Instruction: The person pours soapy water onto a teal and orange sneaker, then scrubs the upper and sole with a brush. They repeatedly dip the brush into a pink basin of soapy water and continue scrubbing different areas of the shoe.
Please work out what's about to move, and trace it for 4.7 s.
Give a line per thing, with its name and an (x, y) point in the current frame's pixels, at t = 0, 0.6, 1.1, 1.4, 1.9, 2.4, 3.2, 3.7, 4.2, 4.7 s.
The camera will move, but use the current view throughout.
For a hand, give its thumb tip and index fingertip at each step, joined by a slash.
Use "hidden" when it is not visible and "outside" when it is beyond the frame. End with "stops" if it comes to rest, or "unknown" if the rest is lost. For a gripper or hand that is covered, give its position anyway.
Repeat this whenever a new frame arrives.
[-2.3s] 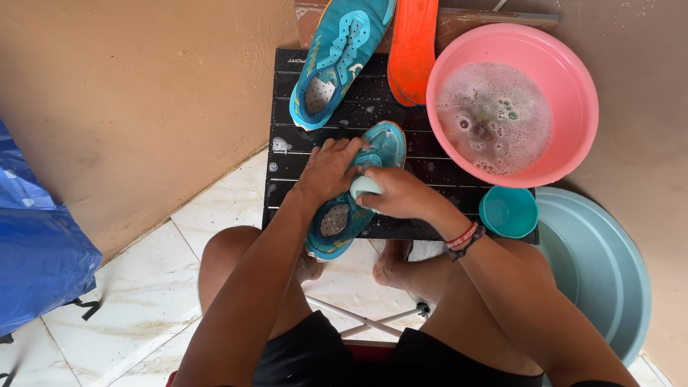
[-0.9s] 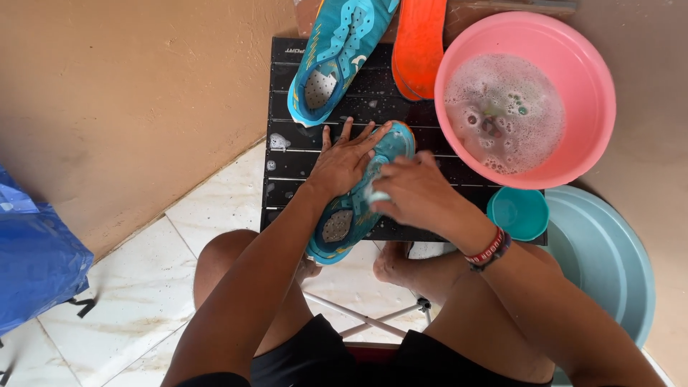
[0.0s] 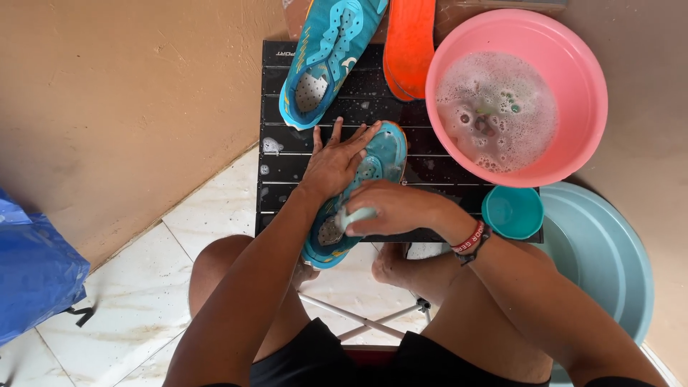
pale green scrub brush: (355, 218) (357, 224) (375, 179) (359, 194) (358, 224) (375, 167) (359, 201) (364, 203) (432, 128) (473, 140)
right hand: (342, 233)/(354, 229) (346, 241)/(347, 238) (370, 192)/(371, 182) (350, 204)/(354, 198) (345, 244)/(349, 235) (366, 170)/(377, 168) (343, 210)/(350, 210) (352, 199)/(355, 204) (445, 115)/(437, 120) (453, 127)/(458, 134)

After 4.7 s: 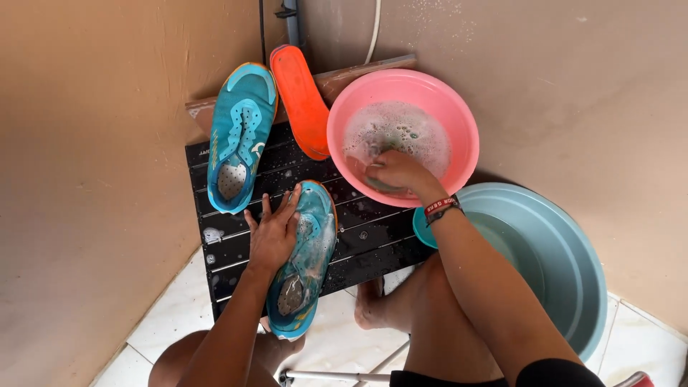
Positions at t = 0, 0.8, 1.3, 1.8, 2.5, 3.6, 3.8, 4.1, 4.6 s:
pale green scrub brush: (383, 178) (311, 276) (305, 219) (300, 250) (311, 232) (317, 279) (315, 285) (319, 305) (331, 234)
right hand: (361, 174)/(371, 177) (287, 276)/(302, 274) (295, 229)/(309, 227) (293, 270)/(302, 263) (306, 248)/(310, 244) (317, 299)/(332, 300) (312, 304)/(324, 310) (332, 328)/(329, 322) (334, 257)/(338, 250)

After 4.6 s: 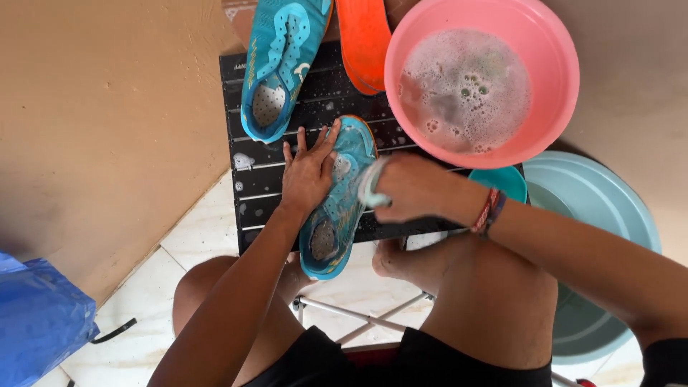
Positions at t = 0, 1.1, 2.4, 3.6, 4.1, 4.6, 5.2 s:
pale green scrub brush: (373, 184) (353, 196) (345, 137) (329, 136) (344, 140) (370, 137) (384, 134)
left hand: (333, 153)/(339, 122) (331, 155)/(338, 123) (332, 156)/(334, 119) (338, 166)/(323, 130) (328, 163)/(324, 129) (341, 165)/(320, 126) (365, 211)/(331, 140)
right hand: (372, 210)/(377, 202) (357, 221)/(362, 214) (337, 151)/(354, 146) (318, 160)/(335, 151) (336, 146)/(352, 150) (366, 125)/(366, 136) (380, 137)/(391, 146)

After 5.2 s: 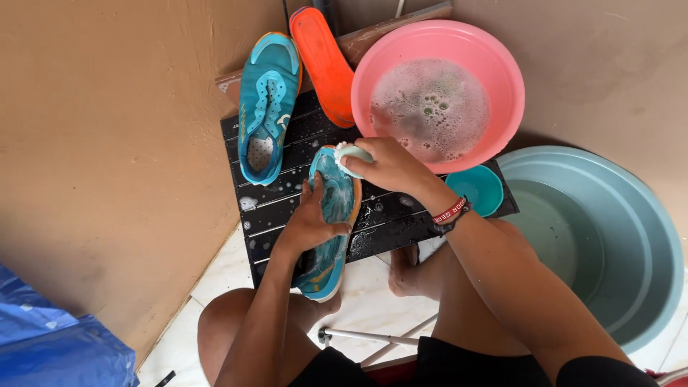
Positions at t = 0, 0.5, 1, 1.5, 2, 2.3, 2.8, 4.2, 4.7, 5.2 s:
teal and orange sneaker: (330, 224) (323, 226) (328, 227) (333, 226) (320, 219) (303, 205) (276, 204) (302, 219) (301, 209) (297, 204)
pale green scrub brush: (353, 159) (344, 160) (344, 158) (347, 153) (361, 138) (350, 154) (330, 154) (297, 165) (303, 155) (321, 142)
left hand: (352, 229)/(315, 173) (347, 232)/(316, 173) (351, 235)/(324, 178) (371, 209)/(331, 158) (343, 201)/(304, 136) (327, 186)/(275, 114) (270, 167)/(231, 153) (270, 196)/(273, 166) (269, 192)/(271, 162) (265, 197)/(270, 164)
right hand: (348, 162)/(361, 168) (335, 170)/(345, 172) (336, 159)/(344, 168) (336, 151)/(348, 163) (360, 127)/(358, 141) (342, 146)/(358, 165) (325, 161)/(340, 169) (267, 184)/(292, 158) (284, 166)/(294, 148) (304, 128)/(311, 135)

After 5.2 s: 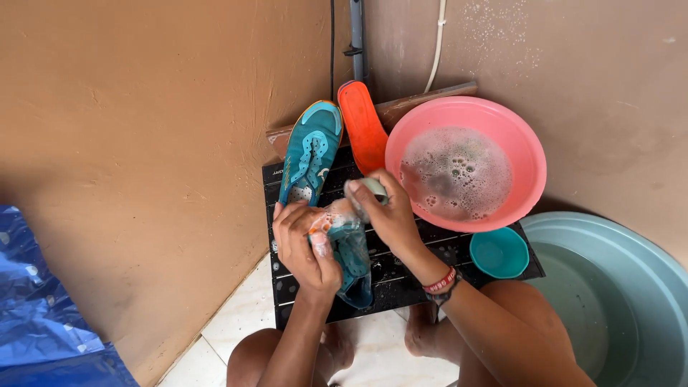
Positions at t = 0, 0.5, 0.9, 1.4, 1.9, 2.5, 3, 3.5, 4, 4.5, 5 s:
teal and orange sneaker: (346, 249) (349, 249) (349, 245) (349, 247) (352, 250) (348, 247) (347, 244) (329, 251) (357, 248) (342, 242) (345, 243)
pale green scrub brush: (367, 196) (372, 205) (371, 209) (360, 204) (353, 197) (362, 199) (375, 194) (380, 200) (378, 214) (365, 245) (371, 233)
left hand: (321, 241)/(324, 212) (315, 245)/(320, 216) (310, 234)/(313, 209) (308, 233)/(311, 210) (317, 241)/(320, 215) (316, 233)/(317, 206) (327, 230)/(326, 207) (291, 229)/(319, 197) (373, 267)/(359, 205) (370, 264)/(345, 197) (365, 259)/(348, 197)
right hand: (353, 183)/(357, 189) (358, 196)/(362, 211) (363, 193)/(366, 209) (347, 203)/(353, 201) (336, 202)/(346, 176) (347, 193)/(357, 186) (357, 184)/(367, 183) (369, 188)/(374, 188) (359, 231)/(370, 200) (352, 269)/(352, 237) (357, 258)/(358, 223)

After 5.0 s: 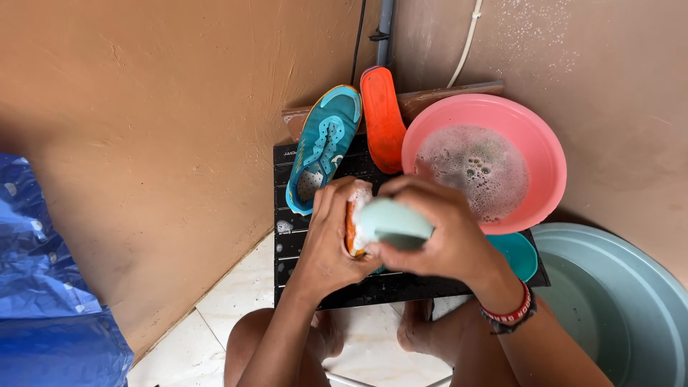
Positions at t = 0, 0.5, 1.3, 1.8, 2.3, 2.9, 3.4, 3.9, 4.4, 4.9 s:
teal and orange sneaker: (359, 231) (355, 224) (338, 229) (329, 228) (332, 231) (331, 222) (334, 237) (338, 236) (335, 243) (336, 238)
pale green scrub brush: (390, 223) (394, 205) (371, 223) (367, 247) (369, 243) (357, 230) (366, 239) (377, 249) (372, 253) (374, 242)
left hand: (378, 249)/(368, 184) (325, 200)/(344, 166) (311, 198)/(328, 188) (291, 196)/(312, 193) (293, 199)/(313, 195) (313, 209)/(327, 203) (304, 211)/(321, 206) (303, 206)/(319, 198) (294, 210)/(308, 208) (302, 203)/(314, 205)
right hand: (373, 247)/(378, 211) (376, 229)/(383, 189) (353, 238)/(361, 211) (350, 257)/(357, 232) (358, 251)/(360, 229) (336, 242)/(351, 213) (345, 249)/(355, 221) (357, 251)/(362, 231) (356, 253)/(359, 242) (354, 242)/(362, 227)

